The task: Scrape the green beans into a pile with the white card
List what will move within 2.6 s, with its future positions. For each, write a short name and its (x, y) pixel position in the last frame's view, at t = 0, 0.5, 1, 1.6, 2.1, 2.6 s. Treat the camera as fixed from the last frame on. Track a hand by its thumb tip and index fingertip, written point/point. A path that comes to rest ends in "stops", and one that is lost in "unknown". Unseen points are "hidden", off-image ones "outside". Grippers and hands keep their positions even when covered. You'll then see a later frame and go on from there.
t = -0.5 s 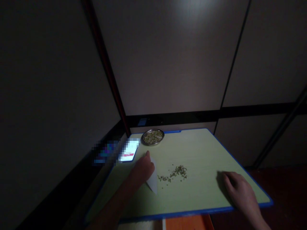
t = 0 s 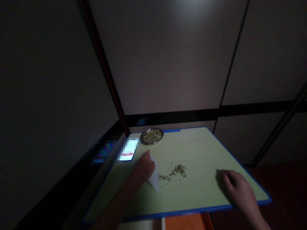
white scraper card: (159, 175) (166, 171) (172, 167) (153, 147) (144, 166) (151, 163)

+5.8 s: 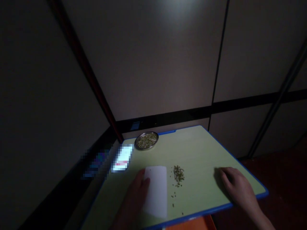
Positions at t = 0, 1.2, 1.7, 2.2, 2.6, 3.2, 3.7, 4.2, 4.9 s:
white scraper card: (156, 190) (163, 177) (163, 184) (171, 194) (175, 197) (178, 200) (180, 201) (183, 203) (177, 189)
left hand: (145, 178)/(148, 172) (157, 168)/(163, 165) (159, 173)/(165, 170) (168, 179)/(174, 176) (173, 182)/(176, 180) (177, 183)/(177, 183) (179, 182)/(178, 184) (177, 185)/(180, 183) (169, 183)/(168, 186)
right hand: (220, 175)/(219, 173) (220, 174)/(218, 172) (221, 174)/(219, 172) (221, 174)/(219, 172) (221, 173)/(219, 172) (221, 173)/(220, 172) (221, 173)/(220, 172) (220, 173)/(219, 172) (187, 186)/(189, 186)

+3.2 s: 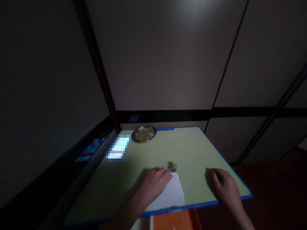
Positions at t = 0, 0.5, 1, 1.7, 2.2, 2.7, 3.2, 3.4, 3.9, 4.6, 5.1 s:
white scraper card: (169, 193) (171, 194) (174, 196) (170, 182) (186, 157) (182, 164) (174, 164) (174, 159) (175, 146) (184, 158) (174, 162)
loose green beans: (172, 167) (172, 167) (172, 167) (172, 167) (172, 167) (171, 171) (169, 172) (166, 166) (170, 164) stops
left hand: (170, 177)/(170, 177) (172, 176)/(171, 178) (171, 178)/(173, 177) (163, 176)/(162, 178) (142, 156)/(142, 157) (141, 158)/(142, 157) stops
right hand: (212, 173)/(211, 172) (212, 173)/(211, 172) (212, 173)/(210, 172) (181, 179)/(182, 180) (194, 156)/(192, 157) (190, 163)/(190, 165) (179, 160)/(180, 162) (181, 156)/(181, 158) (181, 145)/(182, 146) (192, 157)/(192, 160) (185, 162)/(182, 165)

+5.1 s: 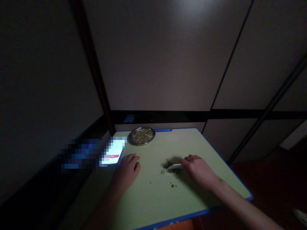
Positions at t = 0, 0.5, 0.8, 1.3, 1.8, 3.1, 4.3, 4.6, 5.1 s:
white scraper card: (176, 166) (188, 170) (186, 174) (187, 175) (186, 171) (182, 175) (185, 185) (185, 182) (188, 187)
right hand: (187, 166)/(185, 169) (199, 168)/(198, 174) (197, 173)/(196, 178) (198, 173)/(197, 178) (197, 170)/(195, 175) (194, 174)/(192, 179) (200, 184)/(195, 188) (201, 183)/(197, 188) (204, 190)/(198, 194)

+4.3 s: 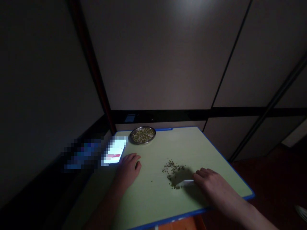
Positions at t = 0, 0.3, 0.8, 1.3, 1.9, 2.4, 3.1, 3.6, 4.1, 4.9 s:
white scraper card: (186, 183) (186, 181) (189, 185) (188, 190) (184, 189) (186, 189) (178, 187) (178, 187) (181, 199) (182, 198)
right hand: (201, 182)/(196, 186) (202, 181)/(198, 186) (205, 188)/(200, 192) (205, 191)/(200, 195) (202, 191)/(197, 195) (202, 189)/(197, 195) (184, 186)/(186, 182) (182, 187)/(182, 179) (181, 199)/(181, 191) (183, 199)/(182, 190)

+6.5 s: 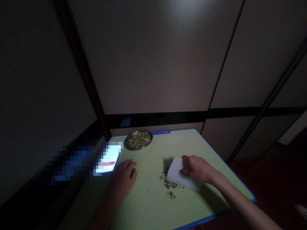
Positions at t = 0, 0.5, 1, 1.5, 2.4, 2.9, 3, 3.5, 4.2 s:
white scraper card: (181, 174) (169, 153) (170, 167) (174, 175) (182, 165) (183, 168) (182, 168) (179, 174) (179, 173)
loose green beans: (169, 184) (169, 182) (170, 184) (170, 191) (172, 181) (172, 181) (171, 181) (171, 186) (170, 185)
right hand: (184, 171)/(186, 165) (174, 155)/(175, 152) (173, 166)/(176, 161) (173, 170)/(178, 164) (183, 158)/(188, 156) (183, 159)/(188, 158) (182, 160)/(187, 159) (179, 165)/(185, 163) (179, 165)/(185, 162)

